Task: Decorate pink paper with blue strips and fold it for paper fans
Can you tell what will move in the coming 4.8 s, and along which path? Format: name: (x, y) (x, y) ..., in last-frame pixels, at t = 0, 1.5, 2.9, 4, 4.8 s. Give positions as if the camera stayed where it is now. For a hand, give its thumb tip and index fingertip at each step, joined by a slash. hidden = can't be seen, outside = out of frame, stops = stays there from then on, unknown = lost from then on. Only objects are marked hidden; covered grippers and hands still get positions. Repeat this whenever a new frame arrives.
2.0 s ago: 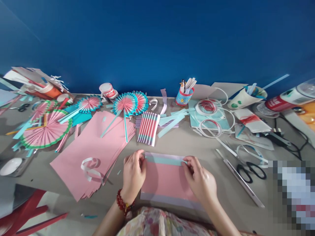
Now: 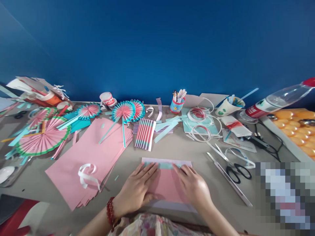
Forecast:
light blue paper strip: (167, 130) (164, 133) (163, 178) (174, 142) (174, 142)
light blue paper strip: hidden hidden hidden (196, 103) (164, 179)
left hand: (155, 193)/(161, 171) (146, 186)/(157, 170) (147, 174)/(148, 173) (142, 172)/(147, 170) (148, 176)/(151, 173)
right hand: (183, 174)/(173, 165) (173, 126)/(171, 127) (181, 180)/(179, 182) (195, 108)/(192, 107) (177, 178)/(176, 182)

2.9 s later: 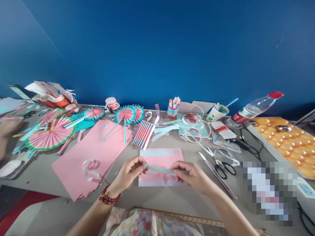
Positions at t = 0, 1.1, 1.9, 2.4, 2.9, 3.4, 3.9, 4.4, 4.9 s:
pink paper sheet with lilac borders: (161, 167) (161, 167) (161, 174) stops
light blue paper strip: (159, 170) (169, 141) stops
light blue paper strip: hidden (187, 108) (160, 172) (163, 174) (161, 176) (162, 176) (160, 177) (154, 184) (154, 186)
left hand: (146, 165)/(146, 166) (141, 165)/(145, 164) (147, 169)/(149, 167) (147, 174)/(150, 169) (145, 170)/(144, 173) (148, 174)/(150, 171) (144, 170)/(145, 173) (139, 175)/(140, 180) (139, 177)/(138, 181)
right hand: (174, 171)/(173, 174) (186, 111)/(184, 111) (172, 172)/(171, 176) (176, 173)/(172, 176) (176, 176)/(173, 178) (177, 178)/(172, 175) (176, 178)/(173, 180) (173, 183)/(173, 187) (172, 184)/(172, 186)

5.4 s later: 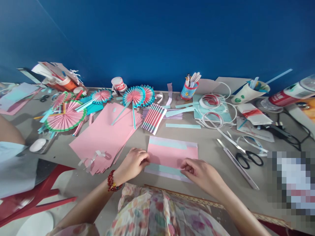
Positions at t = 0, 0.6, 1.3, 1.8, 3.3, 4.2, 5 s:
left hand: (149, 161)/(147, 164) (148, 161)/(148, 164) (148, 161)/(148, 164) (148, 161)/(148, 164) (153, 175)/(161, 170) (149, 185)/(155, 172) (156, 175)/(160, 170)
right hand: (185, 170)/(184, 171) (184, 170)/(185, 171) (185, 169)/(184, 171) (184, 168)/(184, 171) (188, 170)/(184, 166) (189, 181)/(185, 174) (201, 135)/(195, 134)

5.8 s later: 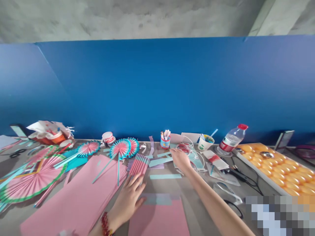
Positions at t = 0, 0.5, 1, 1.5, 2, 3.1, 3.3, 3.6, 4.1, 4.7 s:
light blue paper strip: (164, 154) (165, 151) (182, 226) (176, 204) (177, 203) (176, 200) stops
left hand: (144, 196)/(147, 184) (139, 198)/(144, 194) (165, 206)/(163, 206) (163, 208)/(167, 205) (165, 212)/(171, 209) (166, 213)/(171, 206) stops
right hand: (172, 155)/(170, 153) (166, 153)/(167, 149) (173, 212)/(170, 214) (184, 206)/(186, 208) (180, 200)/(184, 204) (180, 197)/(185, 204) stops

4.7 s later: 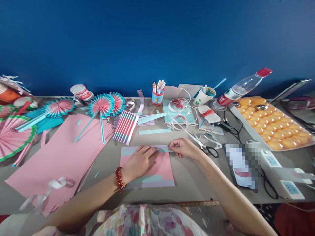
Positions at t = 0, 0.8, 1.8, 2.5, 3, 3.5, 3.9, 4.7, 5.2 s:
light blue paper strip: (164, 150) (164, 151) (167, 150) (170, 151) (165, 150) (161, 148) (159, 152) stops
left hand: (154, 160)/(159, 153) (154, 160)/(160, 153) (161, 164)/(165, 153) (164, 164)/(167, 156) (164, 148)/(162, 156) (163, 149)/(162, 154) (154, 152)/(155, 155) (151, 154)/(153, 157) (151, 154)/(153, 157)
right hand: (169, 148)/(173, 152) (170, 149)/(174, 152) (171, 150)/(173, 152) (172, 145)/(176, 154) (174, 155)/(173, 157) (169, 162)/(161, 157) (170, 163)/(168, 158) (168, 162)/(164, 152) (168, 163)/(163, 156)

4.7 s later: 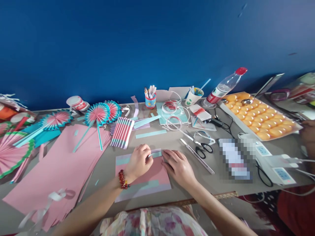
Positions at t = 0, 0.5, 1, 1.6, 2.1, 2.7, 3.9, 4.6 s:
short light blue paper piece: hidden hidden hidden hidden hidden hidden (169, 156) (166, 164)
left hand: (149, 156)/(151, 158) (149, 155)/(151, 158) (148, 156)/(150, 159) (148, 156)/(150, 159) (147, 157)/(149, 159) (149, 153)/(149, 159) (159, 160)/(163, 154) (161, 170)/(164, 168)
right hand: (165, 162)/(161, 153) (166, 163)/(161, 157) (166, 162)/(161, 156) (166, 162)/(161, 156) (163, 163)/(161, 153) (162, 163)/(161, 153) (177, 155)/(175, 156) (168, 166)/(165, 163)

